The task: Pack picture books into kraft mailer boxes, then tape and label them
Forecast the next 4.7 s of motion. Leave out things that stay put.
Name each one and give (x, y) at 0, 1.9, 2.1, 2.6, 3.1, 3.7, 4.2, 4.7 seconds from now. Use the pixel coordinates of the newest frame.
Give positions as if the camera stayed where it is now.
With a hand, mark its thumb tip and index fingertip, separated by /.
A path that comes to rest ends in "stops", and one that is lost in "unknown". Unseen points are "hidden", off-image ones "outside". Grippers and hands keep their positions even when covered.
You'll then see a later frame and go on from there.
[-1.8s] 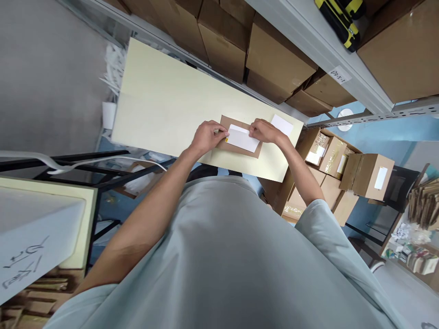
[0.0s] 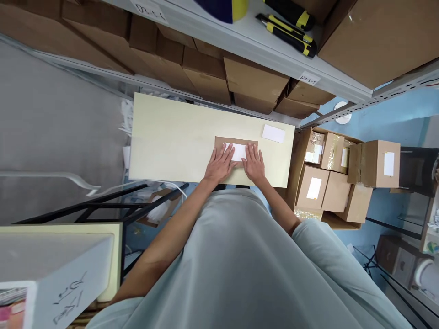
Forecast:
small kraft mailer box: (236, 152) (235, 153) (242, 159) (280, 213) (316, 249) (350, 227) (345, 223) (329, 214)
white adhesive label: (236, 152) (236, 151) (250, 165) (286, 202) (324, 240) (355, 219) (347, 215) hidden
left hand: (237, 162)/(236, 146) (212, 156)/(211, 152) (219, 155)/(219, 151) (269, 210)/(267, 193) (297, 249)/(301, 235) (329, 225)/(328, 220) (322, 214)/(320, 215) unknown
right hand: (243, 159)/(244, 147) (252, 165)/(254, 156) (258, 170)/(264, 158) (291, 234)/(296, 220) (328, 270)/(329, 259) (368, 244)/(370, 236) (359, 242)/(362, 233) (322, 220)/(320, 215)

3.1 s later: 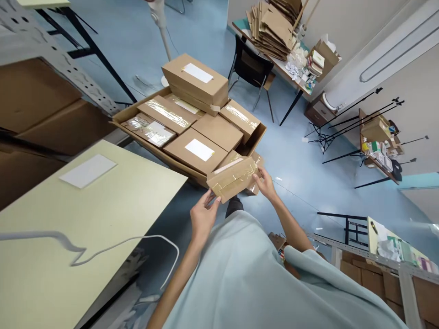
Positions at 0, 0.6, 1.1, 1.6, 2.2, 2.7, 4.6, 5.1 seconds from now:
small kraft mailer box: (233, 177) (249, 134) (248, 135) (242, 144) hidden hidden hidden (238, 153)
white adhesive label: (228, 165) (244, 126) (243, 130) hidden hidden hidden hidden hidden
left hand: (220, 197)/(214, 187) (243, 151)/(240, 149) (238, 151)/(238, 153) unknown
right hand: (254, 174)/(254, 166) (262, 127)/(259, 121) (259, 133)/(255, 126) (241, 153)/(240, 153) (241, 150)/(239, 151) (228, 173)/(226, 171) unknown

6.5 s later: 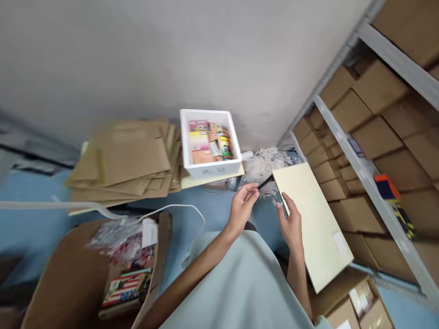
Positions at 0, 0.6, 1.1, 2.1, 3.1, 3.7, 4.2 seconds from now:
yellow and pink picture book: (199, 141) (199, 141) (194, 141) (244, 148) (332, 187) (344, 171) (339, 172)
left hand: (260, 192)/(258, 186) (142, 171)/(138, 172) (144, 142)/(149, 146) (237, 141)/(242, 144) (334, 179)/(325, 180) (339, 171)/(336, 174) (340, 165)/(331, 168)
right hand: (279, 203)/(280, 194) (196, 147)/(193, 143) (194, 146)/(198, 148) (246, 154)/(249, 161) (340, 193)/(333, 197) (339, 167)/(338, 170) (349, 170)/(339, 174)

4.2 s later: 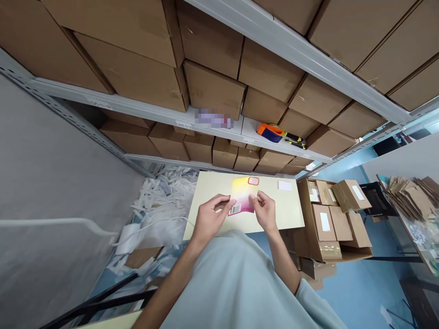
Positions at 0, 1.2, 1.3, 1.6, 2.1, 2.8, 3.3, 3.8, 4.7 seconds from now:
yellow and pink picture book: (244, 196) (259, 189) (260, 190) (260, 190) (258, 185) (246, 193) (214, 193) (208, 183) hidden
left hand: (237, 200)/(233, 201) (247, 189)/(245, 188) (245, 189)/(246, 186) (245, 190)/(247, 189) (249, 187)/(246, 185) (239, 200)/(233, 194) (204, 203)/(204, 199) (196, 193)/(199, 187) (184, 231)/(184, 228)
right hand: (250, 194)/(245, 196) (270, 191)/(264, 191) (272, 191)/(266, 188) (272, 189)/(266, 186) (269, 187)/(263, 186) (254, 199)/(251, 195) (223, 195)/(222, 194) (214, 186)/(218, 187) (181, 220)/(181, 221)

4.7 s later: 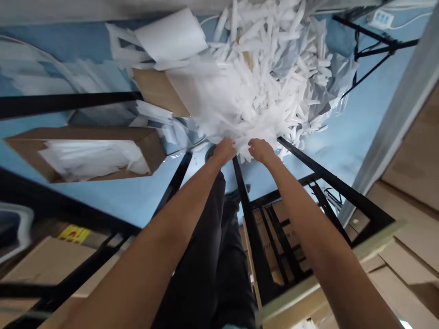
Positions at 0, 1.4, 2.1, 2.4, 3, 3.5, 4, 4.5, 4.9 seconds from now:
yellow and pink picture book: hidden (375, 261) (375, 261) (375, 261) (375, 261) (375, 261) (366, 255) outside (311, 296)
translucent white foam wrap sheet: (237, 114) outside outside (327, 299) (312, 274) (312, 279) (305, 272) (315, 299) (311, 291)
left hand: (232, 150)/(235, 144) outside outside (305, 314)/(303, 294) unknown

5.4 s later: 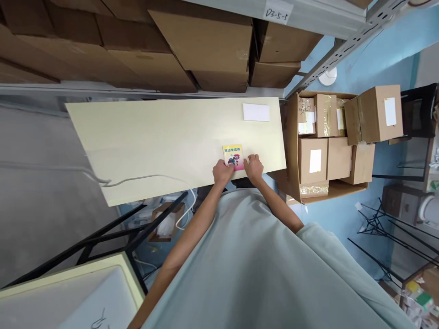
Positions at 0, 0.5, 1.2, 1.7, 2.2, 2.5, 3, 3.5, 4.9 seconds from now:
yellow and pink picture book: (233, 157) (234, 155) (221, 158) (233, 157) (232, 153) (227, 156) (227, 156) (227, 156) (232, 153)
translucent white foam wrap sheet: (182, 166) (184, 162) (176, 164) (181, 162) (176, 162) (167, 172) (167, 172) (167, 172) (169, 165)
yellow and black utility knife: outside outside outside outside outside outside outside outside (234, 148)
left hand: (231, 163)/(228, 164) (233, 165)/(229, 154) (209, 157)/(212, 160) (220, 155)/(214, 153) (217, 149)/(217, 151) (203, 107)/(207, 106) unknown
right hand: (246, 158)/(246, 158) (245, 159)/(245, 159) (232, 158)/(233, 155) (241, 154)/(243, 152) (242, 151)/(243, 149) (234, 106)/(232, 105) outside outside (230, 153)/(233, 147)

